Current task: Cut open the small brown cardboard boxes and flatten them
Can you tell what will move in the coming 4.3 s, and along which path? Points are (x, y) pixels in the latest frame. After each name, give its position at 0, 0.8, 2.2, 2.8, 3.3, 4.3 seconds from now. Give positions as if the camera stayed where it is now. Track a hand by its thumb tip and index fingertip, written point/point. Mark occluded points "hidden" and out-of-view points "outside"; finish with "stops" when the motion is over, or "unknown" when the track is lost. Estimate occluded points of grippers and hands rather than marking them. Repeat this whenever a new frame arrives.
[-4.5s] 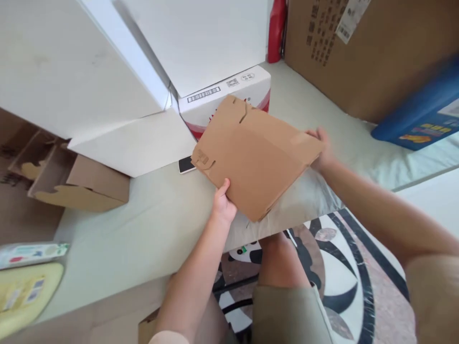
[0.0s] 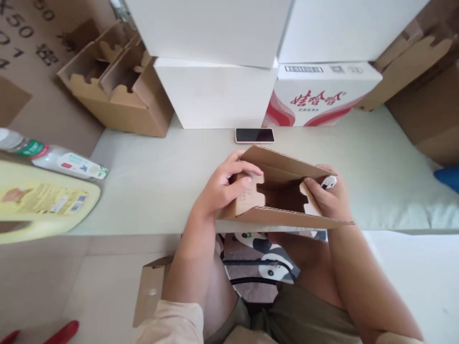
small brown cardboard box: (281, 191) (270, 165) (291, 204) (256, 188) (246, 178) (228, 160)
white utility knife: hidden (318, 191) hidden (301, 190) (341, 197) (318, 183)
left hand: (248, 176)/(257, 171) (271, 192)/(273, 175) (280, 212)/(284, 215) (243, 206)/(247, 181) unknown

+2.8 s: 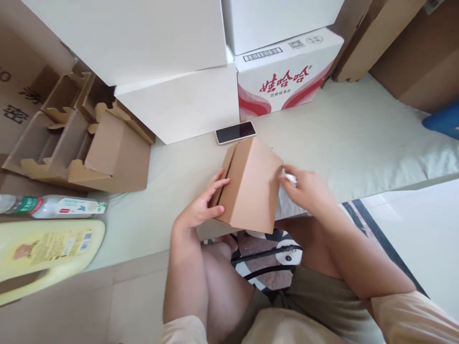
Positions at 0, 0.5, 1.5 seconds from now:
small brown cardboard box: (250, 185) (242, 177) (228, 163)
white utility knife: (289, 178) (318, 180) (298, 170)
right hand: (281, 176)/(282, 162) (337, 166)/(303, 170) (295, 167)/(289, 170)

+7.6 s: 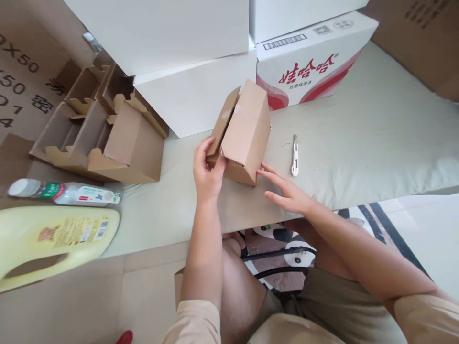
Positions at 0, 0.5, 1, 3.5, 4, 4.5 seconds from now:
small brown cardboard box: (242, 132) (247, 150) (261, 147) (343, 137) outside (334, 90)
left hand: (219, 153)/(209, 141) (212, 167)/(207, 164) (215, 166)/(217, 172) (211, 176)/(214, 166) (215, 169)/(219, 167) (215, 170)/(220, 169)
right hand: (263, 193)/(255, 171) (272, 184)/(266, 161) (285, 168)/(297, 166) (376, 159)/(374, 158) (425, 91)/(444, 93) (326, 130)/(337, 144)

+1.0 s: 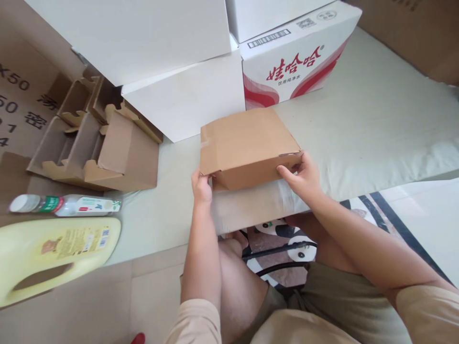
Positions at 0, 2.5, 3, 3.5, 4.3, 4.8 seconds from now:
small brown cardboard box: (247, 148) (323, 135) outside (312, 88) stops
small brown cardboard box: (123, 153) (123, 153) (123, 153) (123, 153) (152, 142) (232, 174)
left hand: (208, 169)/(210, 175) (204, 179)/(207, 169) (208, 173)/(212, 170) (207, 173)/(212, 171) (125, 208)/(149, 211) (152, 182)/(156, 174)
right hand: (277, 167)/(289, 163) (365, 152)/(363, 150) (412, 79)/(431, 80) (315, 125)/(327, 139) (152, 152)/(154, 154) (233, 187)/(229, 182)

